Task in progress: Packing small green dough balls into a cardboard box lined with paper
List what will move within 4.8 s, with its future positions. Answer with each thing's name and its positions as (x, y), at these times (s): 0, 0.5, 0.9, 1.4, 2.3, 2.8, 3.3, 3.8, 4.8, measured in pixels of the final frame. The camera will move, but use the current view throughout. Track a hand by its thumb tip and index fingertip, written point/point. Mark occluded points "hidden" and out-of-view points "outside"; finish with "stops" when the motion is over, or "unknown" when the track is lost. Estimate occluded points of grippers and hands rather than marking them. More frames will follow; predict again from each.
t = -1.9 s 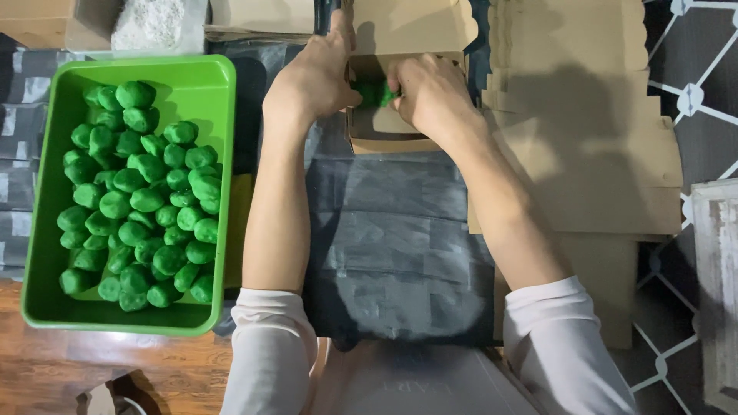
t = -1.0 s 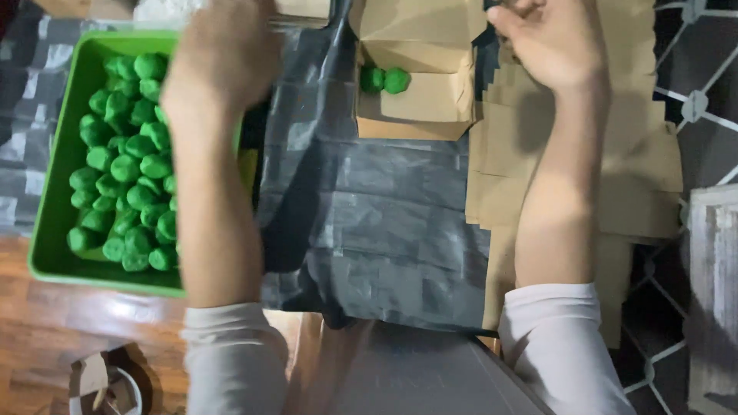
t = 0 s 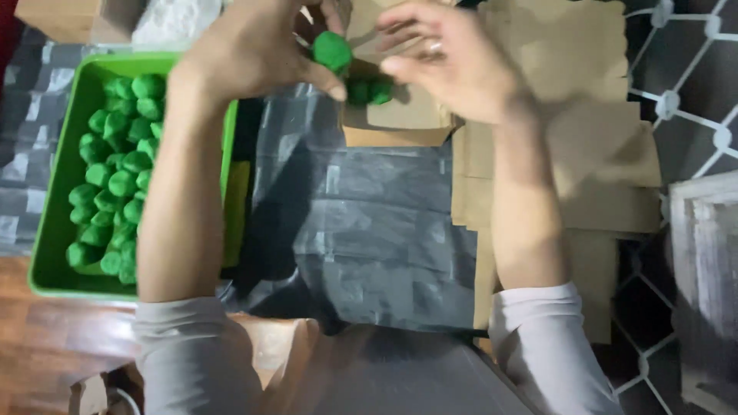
green dough ball: (331, 51) (419, 34) (404, 83) (401, 89) stops
green dough ball: (157, 147) (157, 147) (157, 147) (157, 147) (157, 147) (167, 140) (177, 134) (186, 128) (414, 28)
left hand: (344, 98)/(334, 32) (371, 21)/(363, 0) (356, 82)/(334, 33) (358, 83)/(343, 31) (310, 28)/(311, 14) (219, 82)/(183, 58) (173, 136)/(160, 126) (187, 148)/(190, 118) (407, 45)/(403, 22)
right hand: (384, 68)/(377, 26) (404, 56)/(401, 21) (408, 91)/(428, 95) (410, 90)/(420, 97) (452, 39)/(453, 29) (459, 31)/(458, 13) (451, 45)/(447, 20) (447, 54)/(442, 26) (396, 61)/(396, 13)

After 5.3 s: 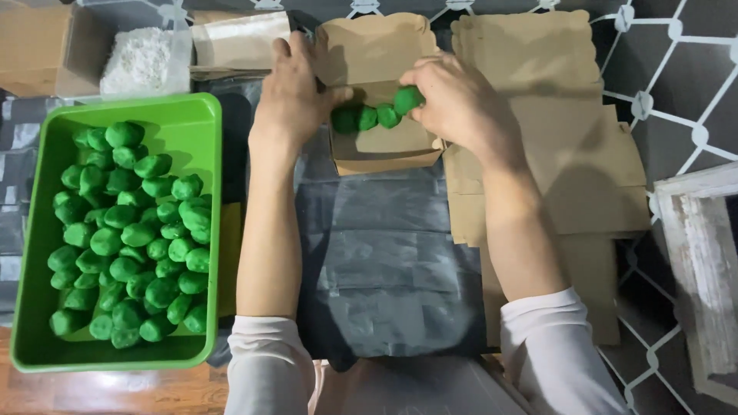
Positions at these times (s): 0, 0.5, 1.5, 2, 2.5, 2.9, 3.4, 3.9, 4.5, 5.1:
green dough ball: (407, 99) (411, 112) (413, 111) stops
green dough ball: (187, 187) (187, 187) (187, 187) (187, 187) (187, 187) (187, 187) (187, 187) (187, 187) (224, 120) (378, 104)
left hand: (352, 93)/(310, 56) (344, 131)/(328, 74) (337, 132)/(330, 71) (334, 132)/(331, 72) (348, 125)/(333, 86) (320, 101)/(325, 103) (339, 102)/(377, 66) (171, 188)/(161, 174) (227, 137)/(219, 103) (357, 60)/(344, 50)
right hand: (416, 112)/(403, 86) (446, 104)/(429, 113) (414, 116)/(409, 103) (423, 115)/(439, 115) (419, 116)/(430, 133) (450, 81)/(440, 89) (435, 86)/(407, 86) (428, 80)/(403, 73) (405, 91)/(380, 75) (382, 127)/(376, 93)

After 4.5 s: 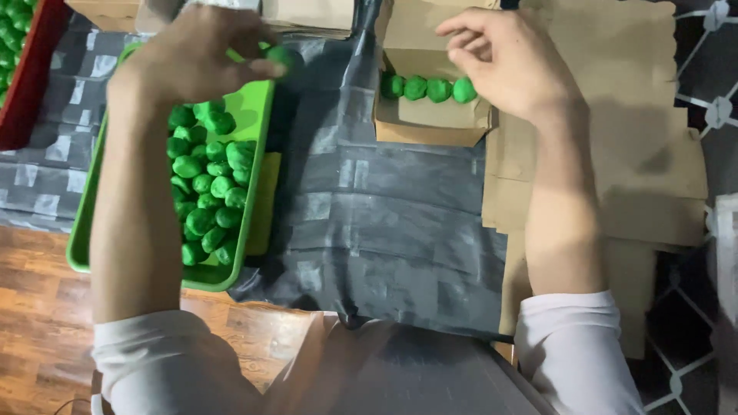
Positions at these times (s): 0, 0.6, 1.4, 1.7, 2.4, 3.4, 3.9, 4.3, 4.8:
green dough ball: (280, 59) (428, 64) (400, 110) stops
green dough ball: (215, 118) (215, 118) (215, 118) (215, 118) (215, 118) (215, 118) (210, 118) (206, 118) (423, 39)
left hand: (280, 74)/(278, 42) (416, 12)/(404, 0) (379, 76)/(378, 67) (376, 78)/(381, 69) (379, 78)/(379, 70) (349, 58)/(356, 69) (229, 99)/(211, 97) (244, 106)/(240, 79) (407, 50)/outside
right hand: (458, 52)/(436, 34) (428, 88)/(428, 53) (402, 120)/(399, 101) (403, 121)/(402, 102) (443, 72)/(418, 77) (448, 86)/(422, 97) (430, 80)/(427, 71) (433, 76)/(422, 59) (423, 83)/(413, 6)

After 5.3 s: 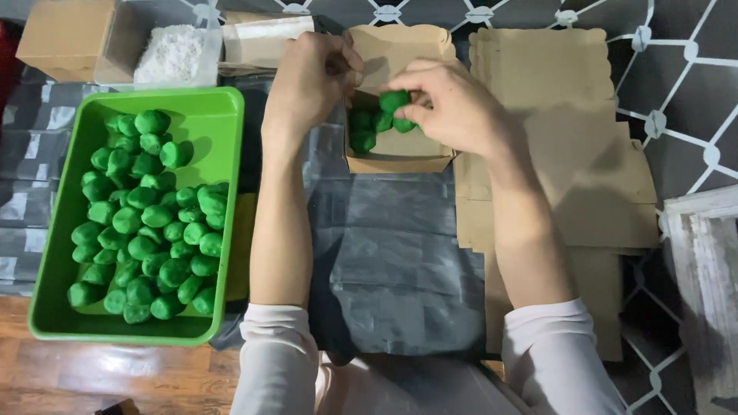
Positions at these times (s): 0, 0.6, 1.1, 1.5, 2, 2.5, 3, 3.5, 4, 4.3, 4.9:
green dough ball: (394, 100) (390, 142) stops
green dough ball: (175, 153) (175, 153) (175, 153) (175, 153) (175, 153) (175, 153) (175, 153) (184, 153) (251, 110) (358, 89) (407, 123)
left hand: (347, 81)/(359, 77) (354, 118)/(335, 119) (354, 120)/(338, 119) (353, 118)/(340, 122) (355, 120)/(338, 125) (353, 120)/(340, 124) (284, 100)/(292, 121) (176, 173)/(180, 142) (226, 120)/(263, 94) (335, 102)/(369, 59) (338, 80)/(355, 77)
right hand: (400, 110)/(382, 88) (392, 153)/(380, 137) (397, 150)/(377, 133) (398, 146)/(381, 127) (397, 145)/(383, 124) (422, 135)/(395, 144) (464, 88)/(448, 92) (440, 106)/(429, 76) (418, 104)/(402, 71) (382, 120)/(363, 55) (413, 139)/(397, 116)

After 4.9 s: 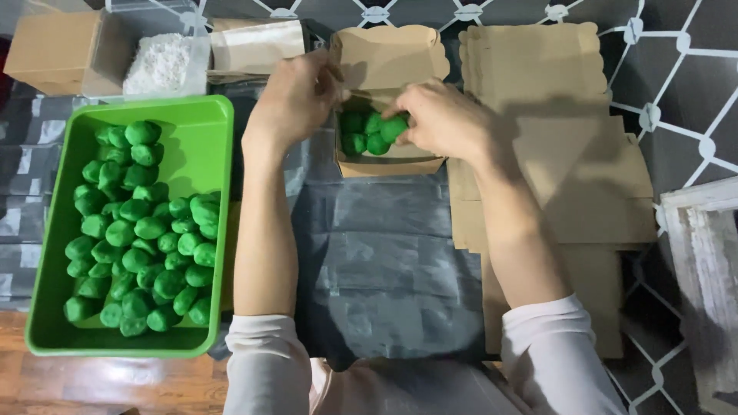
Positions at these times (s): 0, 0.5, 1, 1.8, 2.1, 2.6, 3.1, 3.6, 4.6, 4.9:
green dough ball: (394, 127) (398, 139) (395, 140) (404, 142) stops
green dough ball: (142, 133) (142, 133) (142, 133) (142, 133) (142, 133) (188, 121) (250, 106) (339, 84) (417, 125) (420, 135)
green dough ball: (145, 153) (145, 153) (145, 153) (145, 153) (145, 153) (161, 142) (178, 131) (179, 142) (183, 163) (183, 163)
left hand: (324, 86)/(340, 82) (346, 134)/(344, 114) (345, 136)/(342, 113) (372, 146)/(386, 129) (374, 140)/(389, 137) (154, 102)/(154, 102) (166, 144)/(170, 132) (326, 93)/(340, 63) (384, 126)/(388, 113) (401, 143)/(393, 120)
right hand: (402, 142)/(385, 120) (410, 145)/(415, 138) (417, 136)/(405, 147) (457, 123)/(438, 133) (453, 123)/(438, 133) (429, 120)/(428, 90) (428, 132)/(425, 94) (380, 130)/(369, 58) (426, 133)/(420, 116) (457, 131)/(433, 145)

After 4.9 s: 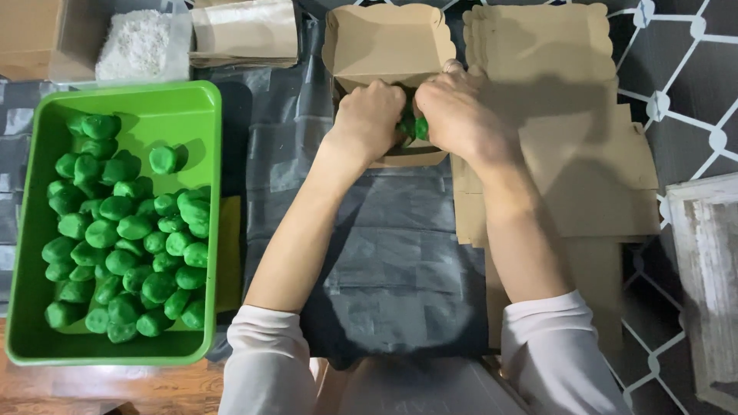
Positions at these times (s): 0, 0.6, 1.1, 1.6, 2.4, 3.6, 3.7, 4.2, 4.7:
green dough ball: (422, 128) (418, 133) (424, 131) (421, 130) (426, 132) (431, 139) stops
left hand: (400, 134)/(391, 110) (374, 121)/(385, 120) (379, 105)/(374, 102) (348, 114)/(339, 101) (347, 105)/(326, 113) (330, 116)/(325, 134) (343, 115)/(324, 133) (297, 83)/(296, 89) unknown
right hand: (460, 123)/(435, 138) (443, 113)/(427, 128) (453, 76)/(459, 105) (460, 121)/(426, 128) (417, 64)/(421, 76) (437, 80)/(433, 65) (441, 80)/(455, 100) (442, 79)/(463, 113) (442, 85)/(454, 117)

